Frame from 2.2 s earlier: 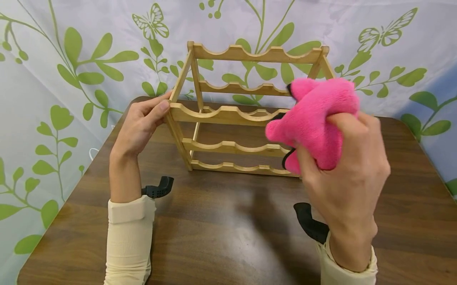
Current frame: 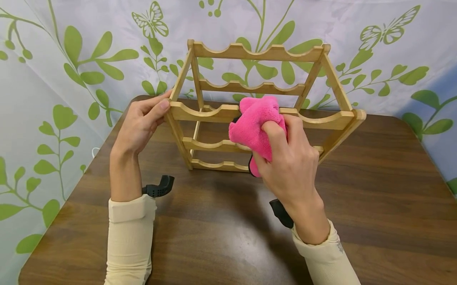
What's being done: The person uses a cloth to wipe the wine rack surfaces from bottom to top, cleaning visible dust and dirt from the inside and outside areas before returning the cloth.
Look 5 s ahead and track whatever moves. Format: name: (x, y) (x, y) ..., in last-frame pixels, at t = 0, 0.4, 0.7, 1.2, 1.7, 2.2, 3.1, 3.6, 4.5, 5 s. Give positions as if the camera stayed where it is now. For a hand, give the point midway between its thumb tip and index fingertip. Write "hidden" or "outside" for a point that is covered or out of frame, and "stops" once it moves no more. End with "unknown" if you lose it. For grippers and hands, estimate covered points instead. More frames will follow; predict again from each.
pink cloth with black trim: (258, 129) (272, 128) (290, 126) (320, 129) (281, 130) (196, 142) (207, 129) (222, 130) (258, 134) (269, 136)
right hand: (263, 132) (280, 130) (299, 127) (335, 124) (287, 133) (211, 147) (215, 129) (230, 133) (269, 135) (280, 139)

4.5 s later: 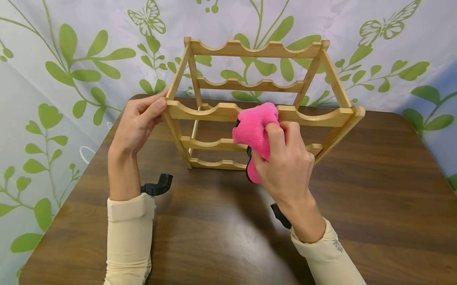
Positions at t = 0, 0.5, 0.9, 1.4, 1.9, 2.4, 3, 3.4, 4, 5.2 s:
pink cloth with black trim: (256, 132) (267, 134) (282, 138) (301, 138) (318, 138) (327, 148) (218, 167) (186, 162) (196, 158) (217, 162)
right hand: (267, 134) (278, 137) (294, 138) (313, 138) (330, 137) (340, 147) (230, 169) (197, 164) (208, 157) (227, 165)

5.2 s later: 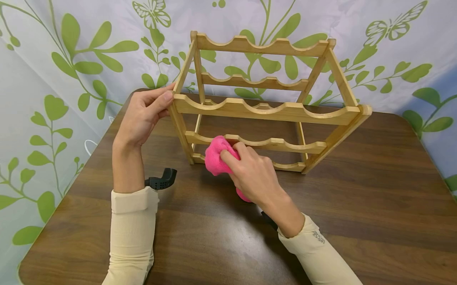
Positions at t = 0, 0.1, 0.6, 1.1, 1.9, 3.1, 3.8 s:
pink cloth with black trim: (221, 158) (222, 159) (235, 160) (255, 157) (270, 158) (294, 164) (286, 204)
right hand: (232, 161) (233, 161) (248, 163) (264, 161) (280, 164) (304, 166) (297, 182)

